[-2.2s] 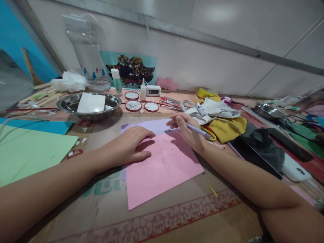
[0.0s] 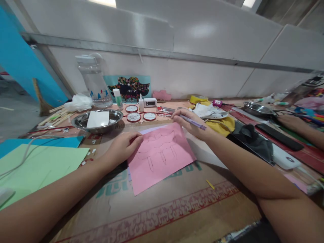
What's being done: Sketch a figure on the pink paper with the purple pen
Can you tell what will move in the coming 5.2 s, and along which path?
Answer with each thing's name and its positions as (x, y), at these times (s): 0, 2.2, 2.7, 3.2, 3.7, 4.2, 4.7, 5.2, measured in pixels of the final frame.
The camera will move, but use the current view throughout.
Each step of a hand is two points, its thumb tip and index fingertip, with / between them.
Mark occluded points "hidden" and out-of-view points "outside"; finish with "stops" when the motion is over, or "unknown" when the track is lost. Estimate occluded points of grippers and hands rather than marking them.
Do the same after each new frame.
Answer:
purple pen: (192, 122) (179, 135) stops
pink paper sheet: (159, 155) (159, 158) (159, 158) (160, 170) stops
right hand: (173, 117)/(173, 119) (158, 139)/(167, 141) (157, 143)/(167, 142) (159, 142)/(167, 143) (158, 142)/(167, 143) (158, 142)/(167, 143) (160, 140)/(167, 141) (163, 139)/(169, 140)

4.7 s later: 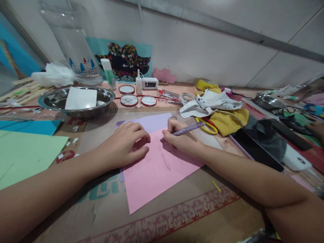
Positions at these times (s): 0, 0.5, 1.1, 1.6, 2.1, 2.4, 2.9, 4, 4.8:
purple pen: (185, 130) (187, 129) (188, 129) (187, 131) (186, 134) (191, 125) (184, 131) (181, 129) (182, 126)
right hand: (161, 132)/(170, 134) (165, 131)/(173, 133) (167, 132)/(175, 134) (165, 136)/(174, 138) (163, 140)/(171, 141) (167, 124)/(178, 128) (157, 135)/(169, 135) (155, 134)/(160, 133) (157, 133)/(168, 134)

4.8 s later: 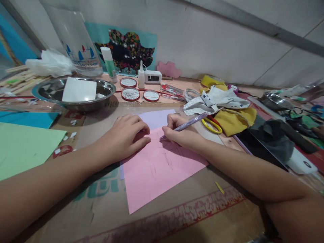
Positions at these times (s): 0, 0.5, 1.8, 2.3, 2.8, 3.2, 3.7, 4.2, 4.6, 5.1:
purple pen: (186, 124) (185, 125) (181, 127) (183, 126) (183, 125) (189, 124) (181, 127) (180, 128) (179, 128) (181, 125)
right hand: (160, 130)/(171, 131) (163, 131)/(171, 132) (154, 131)/(165, 133) (160, 131)/(169, 132) (162, 131)/(170, 133) (161, 127)/(172, 129) (155, 131)/(166, 133) (150, 132)/(164, 133) (150, 134)/(164, 134) (160, 135)/(168, 135)

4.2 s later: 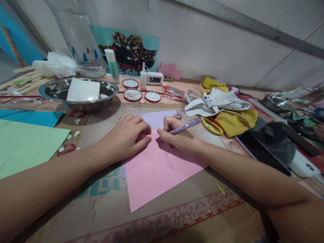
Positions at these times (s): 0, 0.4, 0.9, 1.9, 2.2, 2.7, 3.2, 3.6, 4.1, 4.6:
purple pen: (182, 128) (181, 128) (183, 125) (206, 107) (206, 107) (187, 121) (181, 147) (182, 153) (177, 152) (171, 150)
pink paper sheet: (163, 166) (163, 166) (162, 166) (163, 163) (163, 155) (162, 156) (162, 160) (162, 164) stops
small gray eraser: (178, 117) (178, 117) (178, 117) (178, 117) (178, 117) (178, 118) (162, 140) (162, 146) (159, 143) hidden
left hand: (151, 137)/(147, 135) (151, 137)/(147, 135) (150, 138)/(148, 135) (150, 151)/(138, 139) (144, 131)/(142, 137) (149, 133)/(150, 125) (157, 158)/(158, 134) stops
right hand: (152, 132)/(166, 133) (152, 134)/(166, 134) (161, 135)/(169, 135) (182, 97)/(185, 108) (190, 92)/(182, 102) (175, 115)/(177, 114) (162, 145)/(159, 145) (166, 145)/(159, 149) (161, 142)/(155, 145) (159, 141)/(153, 143)

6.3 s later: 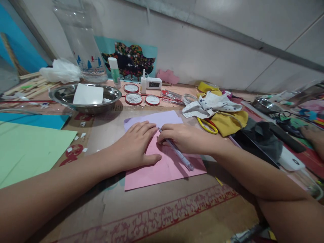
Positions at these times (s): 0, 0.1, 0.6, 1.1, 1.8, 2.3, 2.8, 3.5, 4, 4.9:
purple pen: (177, 151) (180, 153) (172, 145) (172, 149) (180, 141) (178, 139) (188, 124) (185, 129) (183, 130) (182, 130)
small gray eraser: (160, 144) (163, 145) hidden hidden (164, 133) (163, 131) (180, 118) (179, 116) stops
left hand: (159, 157)/(158, 132) (160, 157)/(158, 132) (159, 157)/(159, 131) (159, 157)/(158, 132) (159, 156)/(158, 131) (159, 156)/(157, 131) (158, 153)/(157, 130) (152, 143)/(152, 136) stops
right hand: (167, 141)/(159, 146) (169, 142)/(160, 148) (161, 139)/(156, 139) (164, 138)/(155, 142) (166, 134)/(161, 132) (166, 131)/(161, 131) (179, 118)/(178, 115) (160, 131)/(170, 132) (158, 133)/(168, 134) (156, 132)/(168, 133)

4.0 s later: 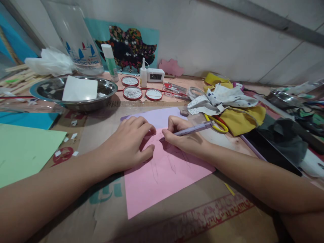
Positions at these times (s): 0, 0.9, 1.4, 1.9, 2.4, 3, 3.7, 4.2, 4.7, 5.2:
purple pen: (190, 130) (188, 130) (187, 130) (187, 128) (186, 128) (187, 126) (220, 116) (236, 110) (228, 113) (191, 119)
pink paper sheet: (165, 169) (164, 169) (164, 169) (164, 169) (164, 169) (164, 169) (169, 169) (172, 153) (172, 150) (172, 157)
left hand: (153, 145)/(153, 136) (153, 145)/(153, 137) (153, 145)/(153, 136) (153, 145)/(153, 136) (153, 145)/(152, 136) (153, 145)/(153, 137) (153, 135)/(159, 131) (140, 126)/(154, 121) (148, 128)/(148, 111) (149, 135)/(154, 123)
right hand: (160, 133)/(172, 134) (157, 133)/(171, 134) (155, 135)/(170, 135) (157, 134)/(170, 133) (156, 137)/(170, 135) (165, 137)/(175, 136) (198, 94)/(185, 103) (202, 90)/(193, 99) (193, 95)/(190, 101) (180, 112)/(179, 111)

